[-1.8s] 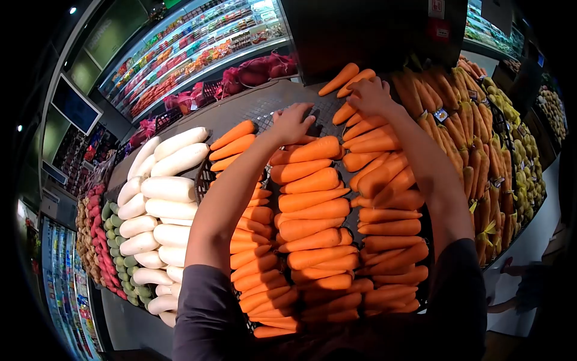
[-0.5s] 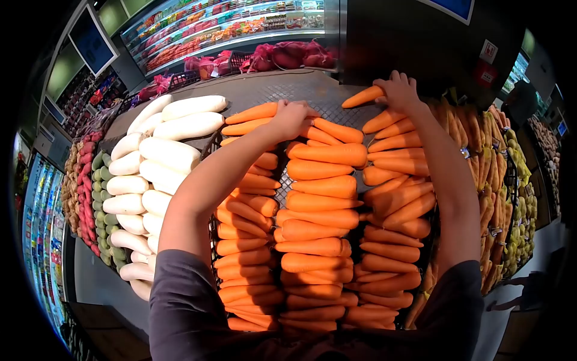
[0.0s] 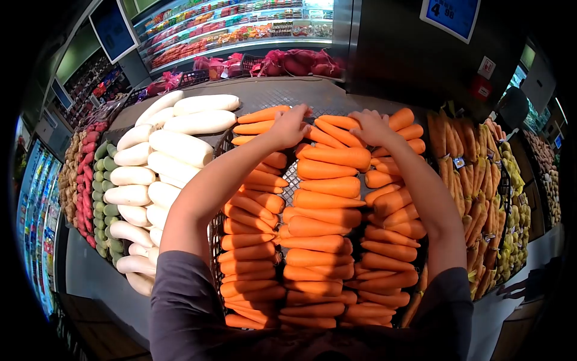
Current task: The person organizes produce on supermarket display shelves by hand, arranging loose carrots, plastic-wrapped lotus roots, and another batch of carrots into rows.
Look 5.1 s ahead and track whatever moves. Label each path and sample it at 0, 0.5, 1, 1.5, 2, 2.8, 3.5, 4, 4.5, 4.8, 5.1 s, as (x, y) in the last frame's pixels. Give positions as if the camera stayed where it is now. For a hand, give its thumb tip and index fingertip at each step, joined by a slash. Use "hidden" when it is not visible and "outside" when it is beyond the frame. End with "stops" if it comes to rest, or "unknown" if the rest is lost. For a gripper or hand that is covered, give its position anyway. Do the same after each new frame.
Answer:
orange carrot: (341, 122) (354, 98) (331, 116) (332, 115) (338, 118) stops
left hand: (307, 127)/(308, 113) (307, 143)/(313, 126) (297, 134)/(308, 121) (306, 135)/(314, 126) (315, 129)/(317, 119) (352, 172)/(359, 143) (359, 141)/(349, 123) (348, 143)/(345, 131) (241, 217)/(250, 198) (257, 277)/(255, 255) (242, 309)/(239, 290)
right hand: (351, 130)/(352, 118) (349, 102)/(348, 78) (334, 114)/(331, 105) (347, 126)/(341, 114) (375, 122)/(373, 111) (408, 181)/(401, 164) (393, 133)/(394, 114) (389, 137)/(389, 120) (333, 193)/(327, 170) (332, 173)/(327, 149) (335, 169)/(333, 145)

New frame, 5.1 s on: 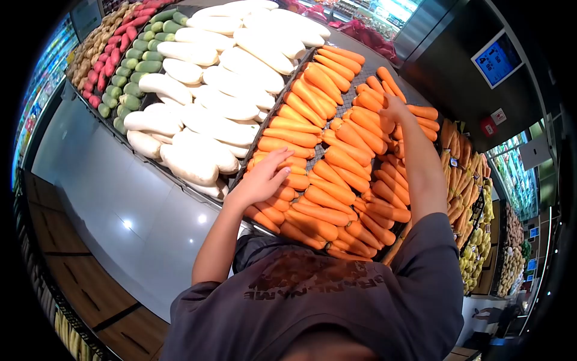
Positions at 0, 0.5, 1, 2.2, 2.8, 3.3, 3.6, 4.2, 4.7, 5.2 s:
left hand: (287, 170)/(292, 152) (263, 177)/(267, 166) (257, 165)/(260, 155) (315, 229)/(330, 214) (334, 163)/(348, 154) (320, 202)/(335, 193) (322, 208)/(334, 196) (333, 177)/(348, 163) (346, 169)/(356, 156) (345, 191)/(355, 179)
right hand: (380, 111)/(384, 96) (362, 101)/(363, 84) (290, 163)/(284, 145) (324, 239)/(329, 225) (318, 238)/(323, 222) (318, 236)/(325, 223) (316, 235)/(325, 222) (337, 222)/(348, 211) (326, 224)/(334, 215) (351, 232)/(358, 222)

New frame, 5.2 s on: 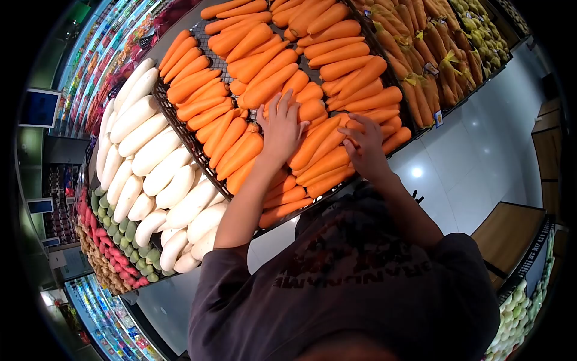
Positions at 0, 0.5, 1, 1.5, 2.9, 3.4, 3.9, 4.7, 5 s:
stout orange carrot: (303, 112) (298, 112) (271, 119) (282, 130) (268, 91) (277, 99) hidden hidden hidden
long orange carrot: hidden (269, 85) (269, 85) (269, 85) (272, 67) (276, 72) (277, 73) (281, 81) (277, 84)
left hand: (304, 119)/(296, 103) (297, 126)/(293, 106) (288, 122)/(269, 109) (282, 138)/(267, 127) (267, 105)/(254, 87) (268, 113)/(262, 93) (262, 84)/(252, 66) (252, 84)/(249, 67) (240, 48)/(228, 30)
right hand: (349, 141)/(343, 130) (371, 128)/(366, 117) (380, 113)/(375, 103) (359, 112)/(352, 105) (286, 84)/(274, 75) (296, 93)/(288, 86) (282, 74)/(279, 51) (293, 74)/(287, 63) (283, 62)/(279, 49)

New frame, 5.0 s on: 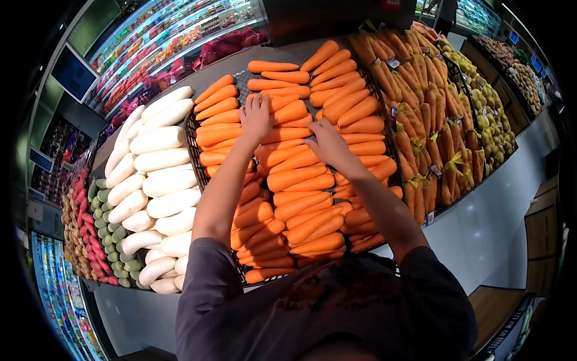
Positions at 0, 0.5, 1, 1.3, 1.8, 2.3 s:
thick orange carrot: (278, 103) (279, 114) (286, 127) (287, 127) hidden hidden
thick orange carrot: (288, 114) (291, 124) (295, 139) (296, 139) hidden hidden
left hand: (274, 116)/(270, 95) (268, 124)/(270, 111) (274, 137)/(278, 123) (275, 139)/(280, 124) (316, 129)/(317, 109) (351, 124)/(357, 105)
right hand: (309, 146)/(308, 131) (300, 132)/(299, 115) (307, 140)/(309, 129) (308, 141)/(311, 129) (413, 152)/(413, 144) (423, 202)/(424, 196)

